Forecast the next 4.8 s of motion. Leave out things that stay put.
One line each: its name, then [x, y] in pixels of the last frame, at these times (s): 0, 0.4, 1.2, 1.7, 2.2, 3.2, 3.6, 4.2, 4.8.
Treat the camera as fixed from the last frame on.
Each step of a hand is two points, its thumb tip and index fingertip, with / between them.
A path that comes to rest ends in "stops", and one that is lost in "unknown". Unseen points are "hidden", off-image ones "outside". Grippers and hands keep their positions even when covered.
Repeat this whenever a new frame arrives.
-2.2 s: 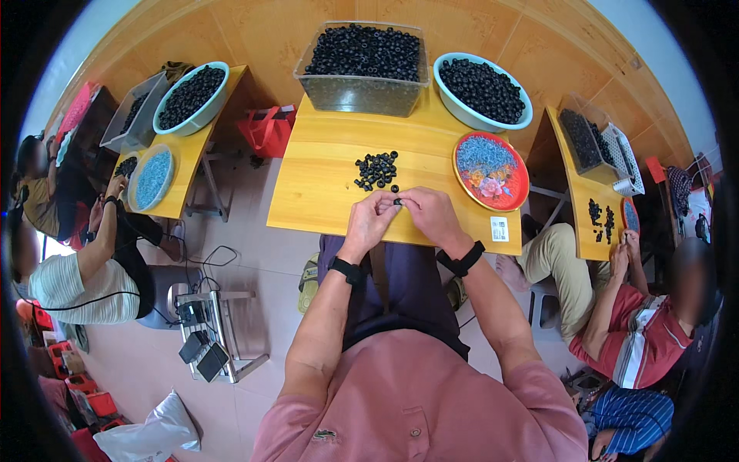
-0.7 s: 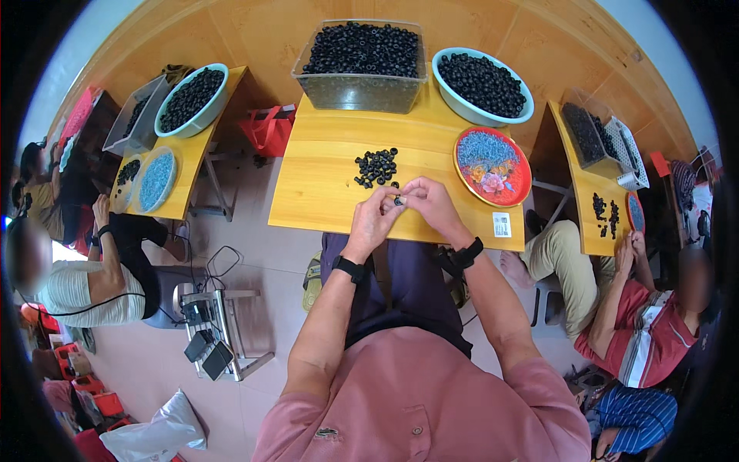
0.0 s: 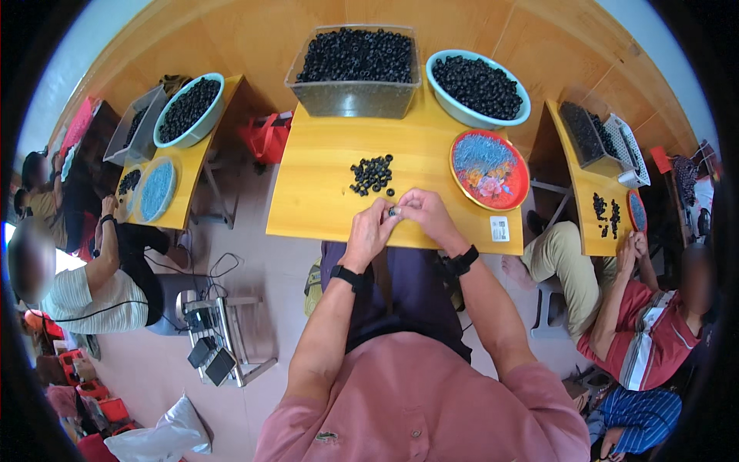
small black plastic cap: [390, 192] [390, 192] [390, 192] [392, 197] [390, 210] stops
left hand: [399, 214]/[390, 210] [398, 222]/[390, 202] [397, 219]/[384, 227] [384, 205]/[380, 194] [387, 212]/[385, 205] stops
right hand: [396, 210]/[396, 208] [402, 207]/[402, 204] [402, 184]/[401, 178] [394, 202]/[393, 192] [407, 210]/[402, 199] [483, 188]/[480, 188] [480, 188]/[477, 186] [480, 184]/[480, 181] [483, 187]/[482, 184]

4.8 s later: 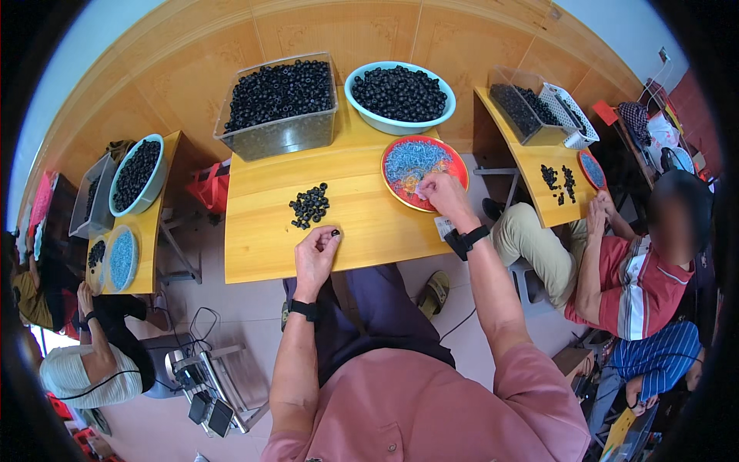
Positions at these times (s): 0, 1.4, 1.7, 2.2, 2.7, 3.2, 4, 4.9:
right hand: [427, 189]/[425, 186] [427, 182]/[425, 182] [420, 194]/[420, 191] [422, 187]/[424, 185] [421, 188]/[422, 181] [378, 215]/[375, 212] [352, 233]/[348, 230] [353, 232]/[351, 227]

